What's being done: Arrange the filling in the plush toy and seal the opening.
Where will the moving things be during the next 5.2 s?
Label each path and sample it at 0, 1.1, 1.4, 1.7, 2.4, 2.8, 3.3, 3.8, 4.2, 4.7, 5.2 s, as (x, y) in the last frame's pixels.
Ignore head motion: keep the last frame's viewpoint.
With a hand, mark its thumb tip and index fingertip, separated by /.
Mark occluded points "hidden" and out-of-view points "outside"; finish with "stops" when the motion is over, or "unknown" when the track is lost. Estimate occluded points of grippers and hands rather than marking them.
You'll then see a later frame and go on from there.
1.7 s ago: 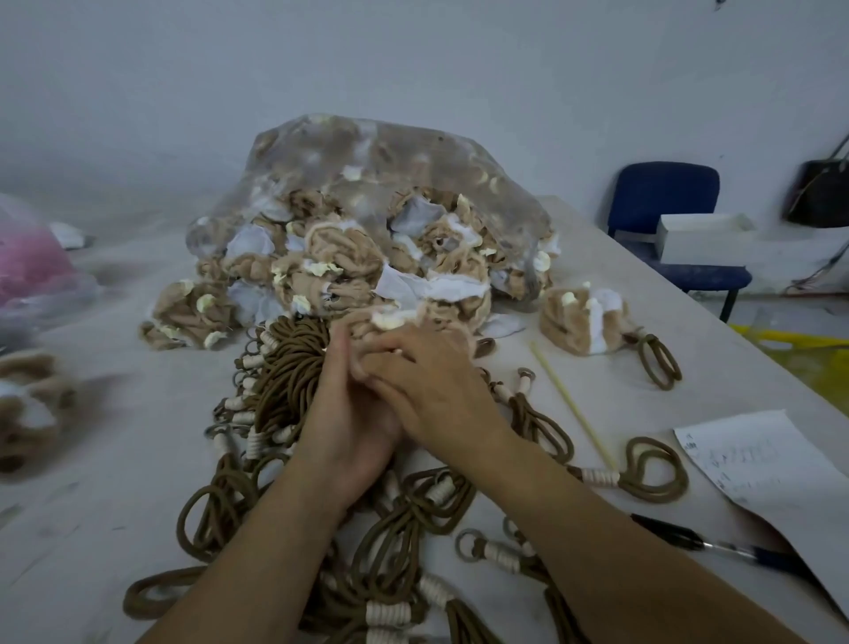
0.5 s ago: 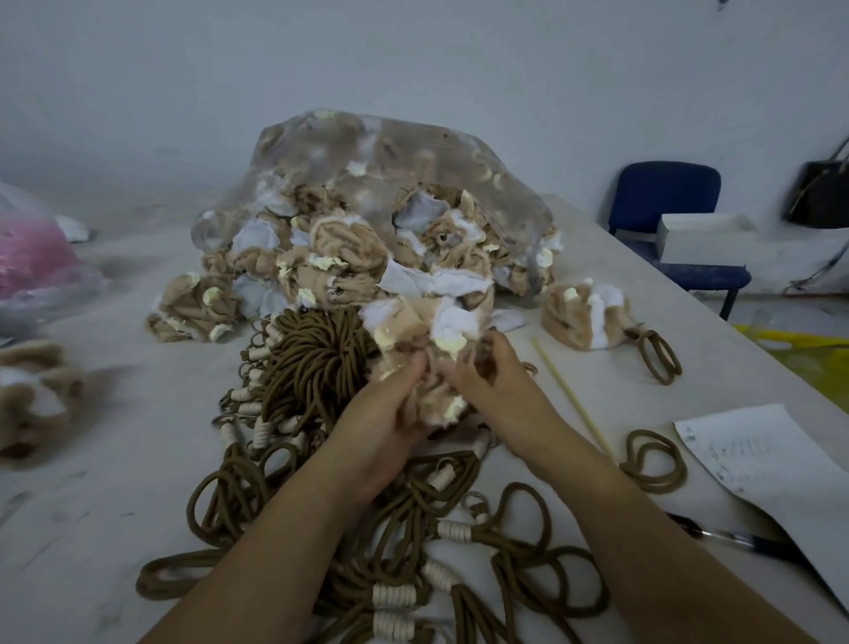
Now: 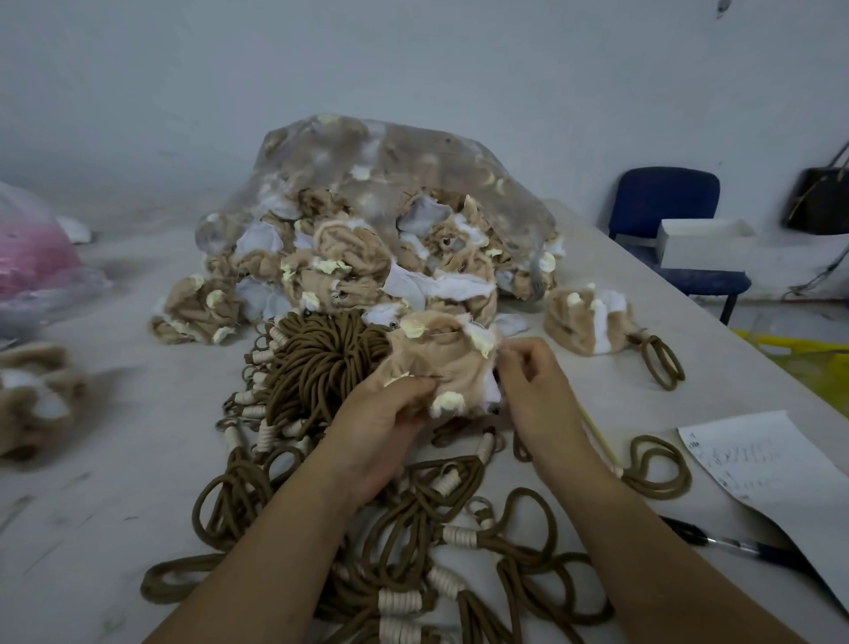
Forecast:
tan and white plush toy: (442, 363) (445, 365) (453, 371) (453, 371) (434, 363) (444, 366) (438, 363) (430, 369) (443, 367) (438, 392) (449, 369)
left hand: (438, 380)/(448, 358) (446, 376)/(445, 366) (441, 381)/(427, 374) (452, 376)/(433, 367) (422, 359)/(428, 356) (430, 361)/(425, 350) (431, 364)/(450, 353) (408, 340)/(456, 350) (437, 366)/(457, 358) (428, 347)/(469, 362) (446, 359)/(464, 350)
right hand: (499, 342)/(492, 350) (453, 372)/(458, 341) (462, 374)/(466, 366) (465, 376)/(478, 375) (443, 372)/(454, 318) (480, 368)/(471, 349) (467, 376)/(463, 360) (461, 376)/(457, 345) (470, 370)/(483, 376) (463, 368)/(453, 355) (463, 355)/(475, 349)

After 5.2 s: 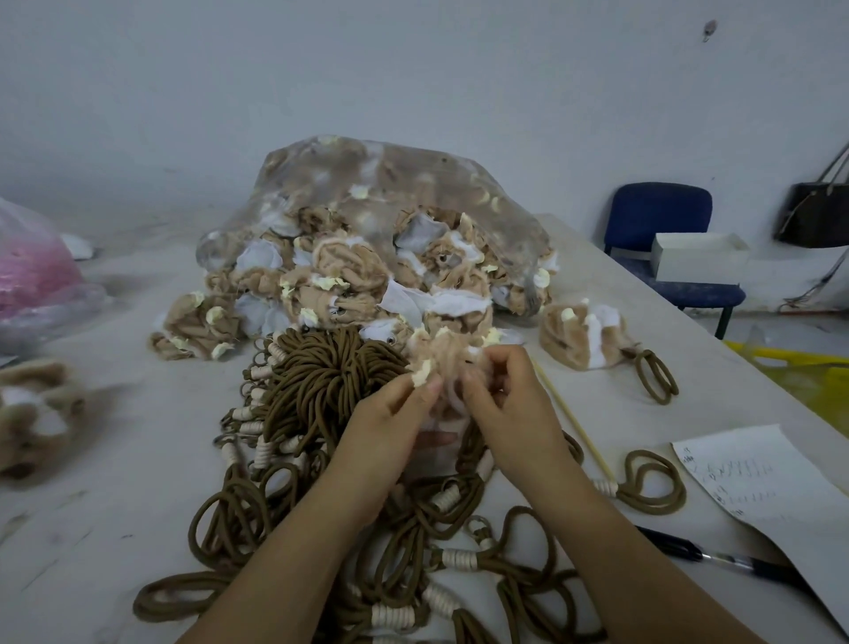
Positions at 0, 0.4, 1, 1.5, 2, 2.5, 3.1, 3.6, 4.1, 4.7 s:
tan and white plush toy: (444, 385) (450, 403) (452, 398) (464, 399) (500, 387) (485, 400) (448, 409) (488, 407) (486, 414) (450, 413)
left hand: (441, 375)/(459, 366) (459, 423)/(451, 365) (446, 406)/(434, 387) (474, 416)/(462, 408) (435, 416)/(428, 386) (452, 401)/(446, 388) (419, 389)/(421, 381) (462, 406)/(459, 383) (467, 385)/(495, 386) (439, 393)/(450, 360)
right hand: (458, 372)/(470, 365) (441, 405)/(441, 383) (475, 366)/(480, 365) (445, 378)/(465, 400) (575, 318)/(551, 339) (530, 351)/(517, 392) (482, 373)/(491, 416) (539, 335)/(522, 385) (568, 326)/(531, 349) (458, 374)/(438, 366)

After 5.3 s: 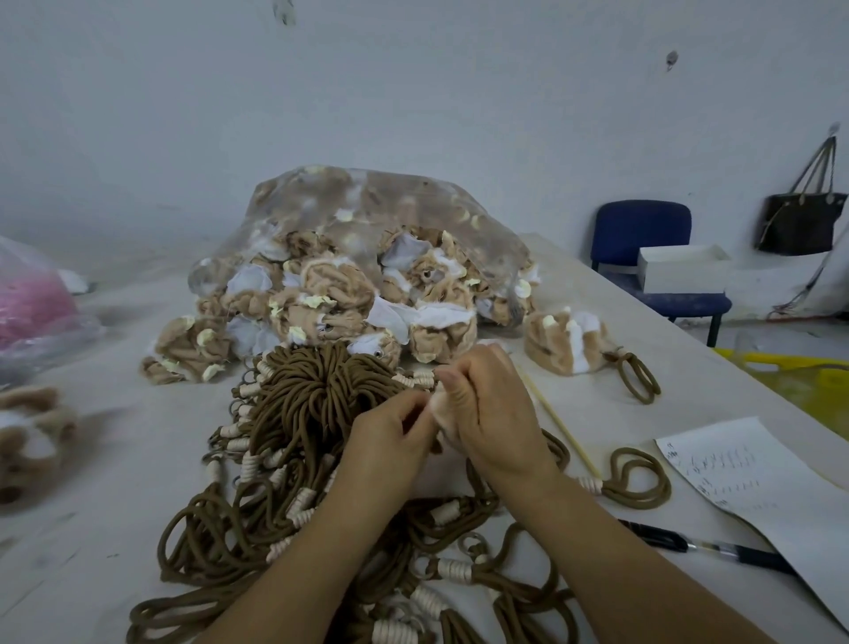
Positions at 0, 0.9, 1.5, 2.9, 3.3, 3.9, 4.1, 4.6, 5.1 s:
tan and white plush toy: (444, 412) (437, 396) (429, 397) (504, 396) (446, 406) (431, 380) (436, 384) (410, 395) (438, 382)
left hand: (444, 397)/(452, 428) (389, 364)/(398, 350) (398, 375)/(392, 366) (461, 402)/(458, 371) (403, 380)/(424, 383) (417, 376)/(443, 383) (431, 385)/(450, 387) (391, 395)/(388, 422) (412, 373)/(418, 344)
right hand: (446, 357)/(448, 383) (497, 342)/(485, 339) (439, 384)/(429, 371) unknown

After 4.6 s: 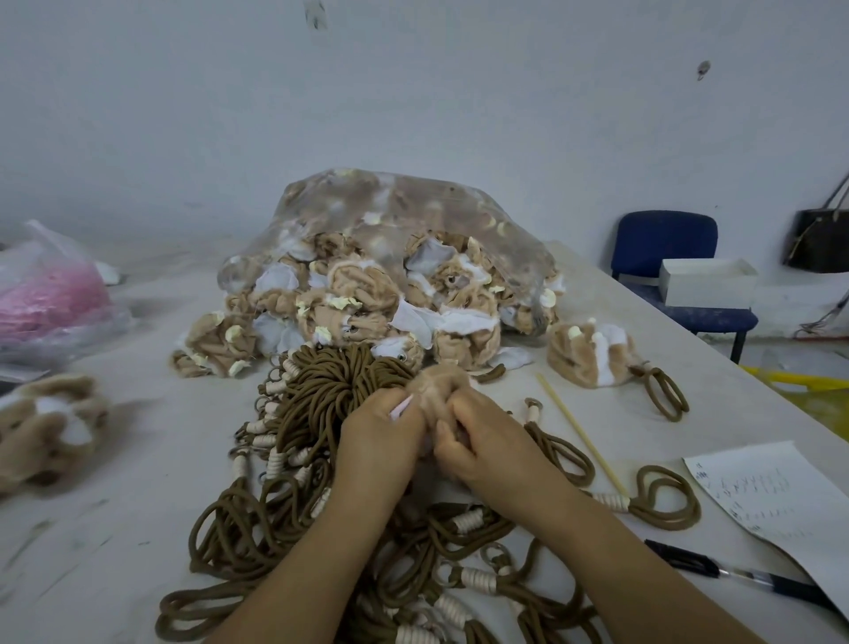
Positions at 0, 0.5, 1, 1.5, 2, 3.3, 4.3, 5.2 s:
tan and white plush toy: (436, 401) (465, 390) (460, 411) (464, 421) (459, 418) (471, 435) (463, 425) (461, 414)
left hand: (416, 400)/(415, 427) (442, 380)/(447, 350) (436, 378)/(455, 375) (450, 404)/(457, 409) (435, 395)/(428, 410) (471, 416)/(463, 420) (458, 410)/(456, 415) (452, 405)/(442, 405)
right hand: (435, 423)/(456, 437) (497, 366)/(495, 379) (476, 372)/(463, 369) (483, 389)/(452, 368) (446, 402)/(467, 412) (465, 410)/(462, 410) (455, 398)/(464, 402) (454, 406)/(448, 389)

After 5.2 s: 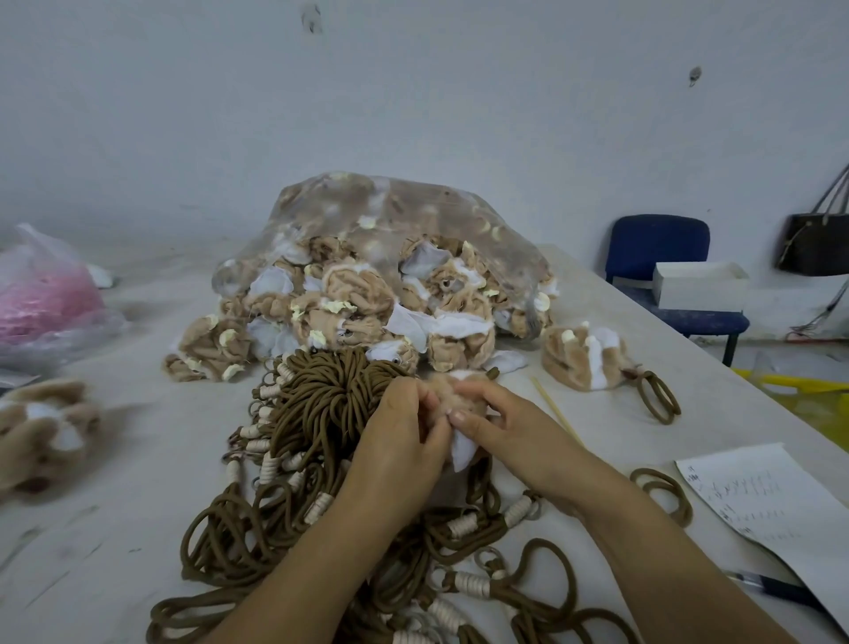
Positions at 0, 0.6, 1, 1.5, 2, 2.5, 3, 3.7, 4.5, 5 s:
tan and white plush toy: (455, 418) (456, 415) (444, 404) (449, 406) (470, 396) (467, 412) (458, 423) (473, 429) (463, 417) (464, 423)
left hand: (446, 409)/(436, 409) (458, 412)/(441, 385) (420, 406)/(422, 398) (455, 400)/(437, 379) (463, 416)/(470, 385) (455, 405)/(463, 395) (451, 413)/(444, 418) (469, 429)/(461, 429) (452, 402)/(446, 439) (455, 414)/(435, 438)
right hand: (448, 410)/(442, 393) (466, 387)/(465, 413) (444, 398)/(449, 418) (458, 398)/(467, 410) (480, 370)/(465, 395) (465, 397)/(466, 405) (456, 415)/(452, 390) (475, 407)/(466, 417) (454, 399)/(461, 383) (463, 384)/(457, 390)

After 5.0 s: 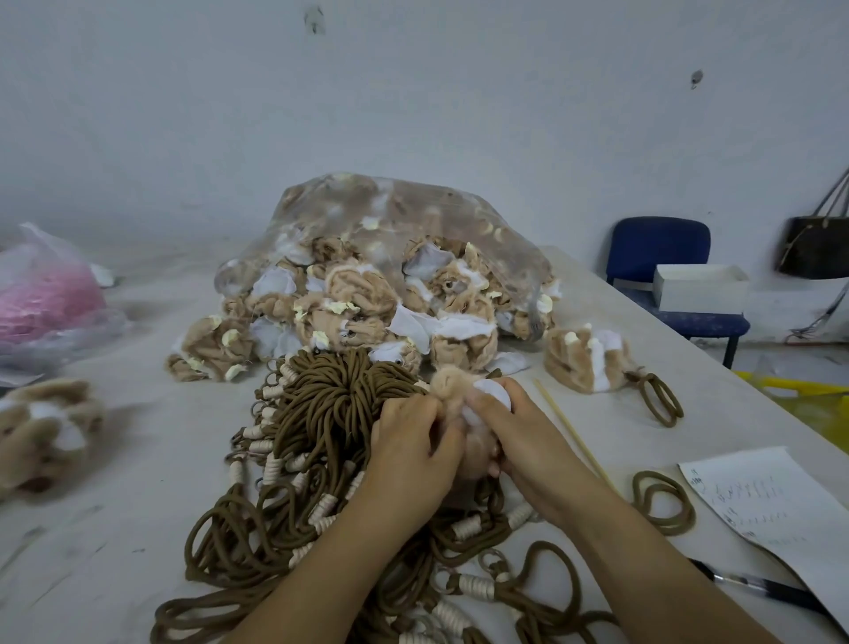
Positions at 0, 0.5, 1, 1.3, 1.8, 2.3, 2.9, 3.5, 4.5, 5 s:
tan and white plush toy: (468, 425) (463, 424) (469, 428) (462, 426) (465, 421) (452, 433) (459, 406) (456, 428) (448, 424) (467, 434)
left hand: (459, 416)/(439, 439) (444, 407)/(436, 435) (453, 405)/(445, 438) (451, 409)/(435, 439) (458, 400)/(442, 416) (435, 393)/(425, 419) (461, 411)/(445, 433) (446, 407)/(432, 429) (423, 399)/(438, 396) (434, 394)/(429, 437)
right hand: (468, 386)/(461, 392) (459, 402)/(456, 409) (476, 380)/(445, 398) (468, 397)/(448, 405) (464, 398)/(466, 387) (456, 403)/(445, 389) (455, 404)/(477, 398) (463, 394)/(461, 389) (457, 392)/(449, 399) (488, 367)/(480, 398)

